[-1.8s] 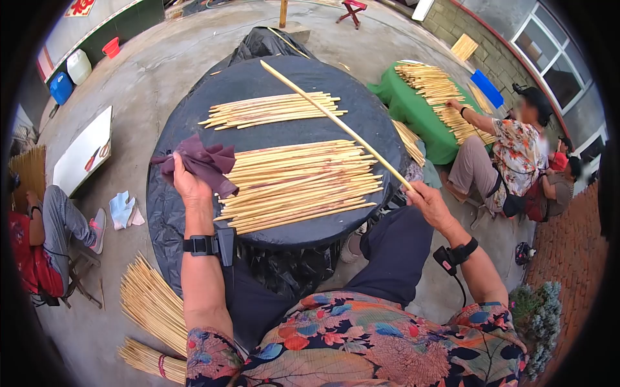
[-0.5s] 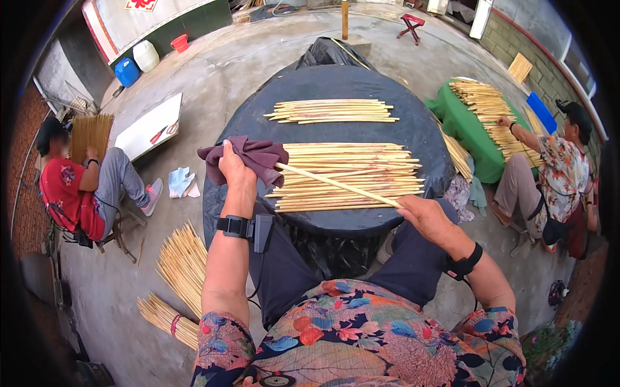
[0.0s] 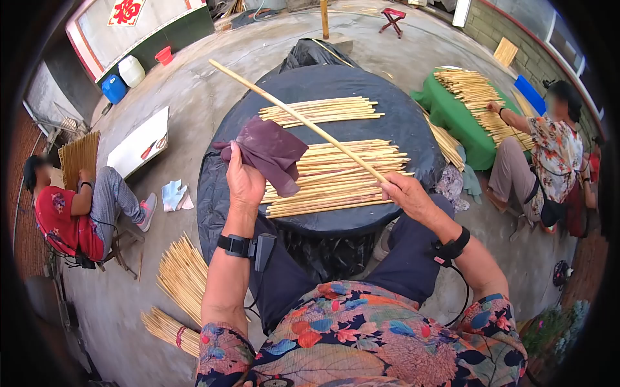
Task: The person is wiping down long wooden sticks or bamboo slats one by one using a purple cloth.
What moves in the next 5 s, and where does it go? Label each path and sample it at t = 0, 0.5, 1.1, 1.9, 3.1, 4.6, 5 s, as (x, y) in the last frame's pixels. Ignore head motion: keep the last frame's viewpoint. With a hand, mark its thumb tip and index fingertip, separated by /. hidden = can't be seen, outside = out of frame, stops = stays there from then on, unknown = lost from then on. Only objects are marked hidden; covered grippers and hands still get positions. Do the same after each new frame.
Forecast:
purple cloth: (268, 152) (287, 159) (314, 169) (225, 176) (277, 173) (260, 160) (267, 159)
long wooden stick: (302, 119) (293, 121) (339, 171) (333, 181) (282, 176) (328, 150) (318, 146)
left hand: (232, 139)/(251, 127) (304, 148)/(306, 148) (310, 178)/(312, 168) (220, 191)/(224, 175) (255, 148)/(265, 148) (242, 142)/(249, 141) (253, 139)/(260, 140)
right hand: (383, 183)/(381, 186) (329, 197)/(329, 196) (387, 171)/(382, 163) (409, 188)/(410, 188) (317, 189)/(320, 202) (373, 165)/(370, 164) (367, 150)/(364, 151)

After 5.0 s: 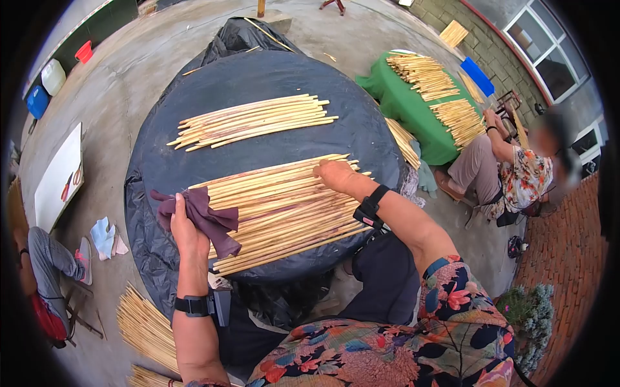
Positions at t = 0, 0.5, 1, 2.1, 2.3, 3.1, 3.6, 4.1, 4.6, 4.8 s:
purple cloth: (201, 217) (207, 214) (215, 209) (192, 208) (180, 208) (161, 212) (194, 198) (199, 205) (189, 206) (194, 207)
long wooden stick: (274, 130) (271, 130) (275, 140) (192, 211) (194, 220) (262, 200) (202, 167) (184, 194) (210, 217) (233, 224)
left hand: (177, 192)/(186, 190) (183, 192)/(194, 190) (197, 188)/(206, 186) (166, 195)/(178, 193) (151, 196)/(162, 190) (129, 205)/(139, 195) (154, 194)/(176, 172) (175, 188)/(192, 176) (160, 188)/(172, 183) (163, 187)/(175, 183)
right hand: (323, 174)/(320, 174) (297, 129)/(293, 127) (301, 133)/(300, 132) (205, 223)/(213, 221) (215, 234)/(226, 231) (334, 235)/(339, 238) (263, 211)/(261, 208) (231, 221)/(230, 211) (280, 249)/(282, 243) (307, 254)/(305, 244)

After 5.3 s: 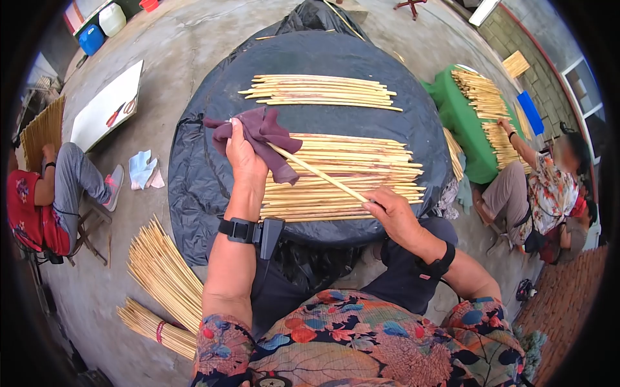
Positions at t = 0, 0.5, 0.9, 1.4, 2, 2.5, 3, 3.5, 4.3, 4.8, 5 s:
purple cloth: (260, 137) (291, 151) (256, 140) (302, 147) (296, 127) (320, 171) (305, 163) (277, 145) (291, 150) (268, 149) (258, 149)
long wooden stick: (312, 168) (287, 143) (316, 178) (308, 155) (340, 111) (357, 177) (380, 176) (395, 144) (268, 127) (334, 186) (374, 189)
left hand: (231, 116)/(247, 112) (274, 126)/(286, 126) (231, 114)/(246, 111) (279, 121)/(297, 118) (323, 145)/(318, 139) (320, 182)/(316, 181) (299, 183)/(295, 181) (287, 139)/(287, 137) (270, 124)/(285, 121) (249, 121)/(263, 121) (233, 122)/(252, 114)
right hand: (367, 205)/(364, 195) (341, 178)/(338, 167) (363, 211)/(358, 206) (335, 174)/(328, 181) (380, 174)/(378, 159) (394, 185)/(396, 181) (446, 188)/(448, 183) (468, 185)/(467, 178) (311, 173)/(312, 187) (398, 223)/(394, 235) (440, 230)/(436, 240)

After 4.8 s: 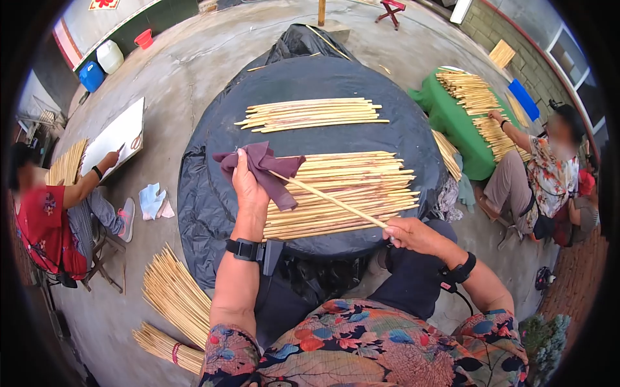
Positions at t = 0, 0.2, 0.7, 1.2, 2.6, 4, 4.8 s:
purple cloth: (263, 169) (254, 170) (342, 224) (370, 240) (348, 236) (343, 208) (307, 220)
long wooden stick: (325, 196) (364, 196) (355, 152) (375, 121) (360, 150) (372, 130) (293, 156)
left hand: (244, 146)/(256, 145) (230, 148)/(247, 140) (318, 191)/(346, 188) (377, 241)/(375, 226) (336, 208)/(352, 205) (308, 218)/(324, 217) (299, 211)/(307, 198)
right hand: (388, 224)/(388, 237) (433, 226)/(431, 236) (379, 188)/(363, 194) (400, 185)/(384, 178) (370, 205)/(360, 208) (373, 180)/(355, 177) (361, 203)/(365, 201)

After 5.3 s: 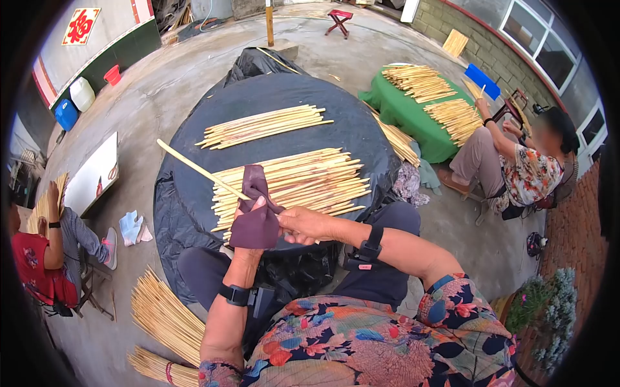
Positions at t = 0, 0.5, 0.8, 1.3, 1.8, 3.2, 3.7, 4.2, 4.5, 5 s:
purple cloth: (255, 213) (229, 207) (207, 207) (208, 214) (260, 206) (256, 210) (220, 206) (196, 201) (230, 187) (225, 174)
long wooden stick: (232, 191) (249, 206) (265, 218) (288, 168) (228, 173) (239, 200) (243, 211) (281, 191) (242, 153) (200, 155)
left hand: (260, 198)/(261, 188) (215, 178)/(226, 170) (191, 179)/(214, 173) (190, 201)/(203, 187) (236, 189)/(256, 183) (250, 194)/(256, 184) (201, 186)/(208, 175) (177, 185)/(187, 175) (208, 173)/(223, 165) (225, 162)/(229, 163)
right hand: (276, 214)/(282, 233) (302, 229)/(311, 231) (329, 238)/(340, 235) (343, 207)/(345, 214) (281, 208)/(280, 204) (274, 218)/(273, 209) (298, 228)/(299, 222) (356, 215)/(354, 219) (307, 196)/(307, 197) (250, 179)/(249, 176)

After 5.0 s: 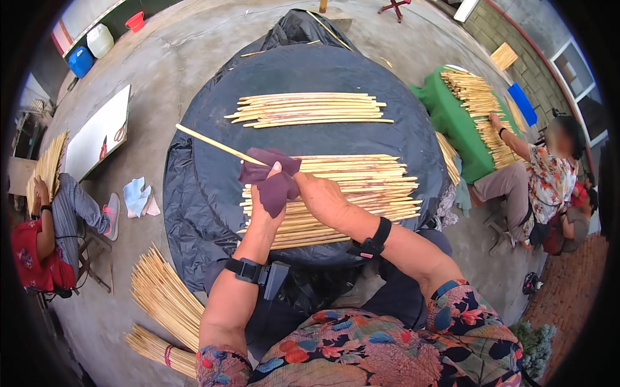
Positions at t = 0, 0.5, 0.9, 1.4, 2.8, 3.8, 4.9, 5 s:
purple cloth: (272, 177) (225, 174) (196, 176) (226, 169) (261, 177) (259, 160) (201, 176) (193, 177)
long wooden stick: (250, 160) (276, 176) (322, 146) (311, 146) (308, 146) hidden hidden hidden
long wooden stick: (324, 121) (324, 121) (324, 121) (324, 121) (328, 131) (240, 127) (323, 201) (327, 198)
left hand: (275, 161)/(279, 162) (224, 154)/(232, 150) (180, 159)/(190, 159) (216, 149)/(223, 145) (252, 161)/(261, 163) (255, 153)/(261, 145) (191, 159)/(195, 160) (181, 163)/(186, 160)
right hand: (303, 187)/(303, 182) (340, 196)/(344, 190) (384, 152)/(381, 148) (359, 152)/(354, 150) (352, 127)/(351, 126) (279, 154)/(280, 151) (374, 216)/(360, 202) (389, 213)/(375, 200)

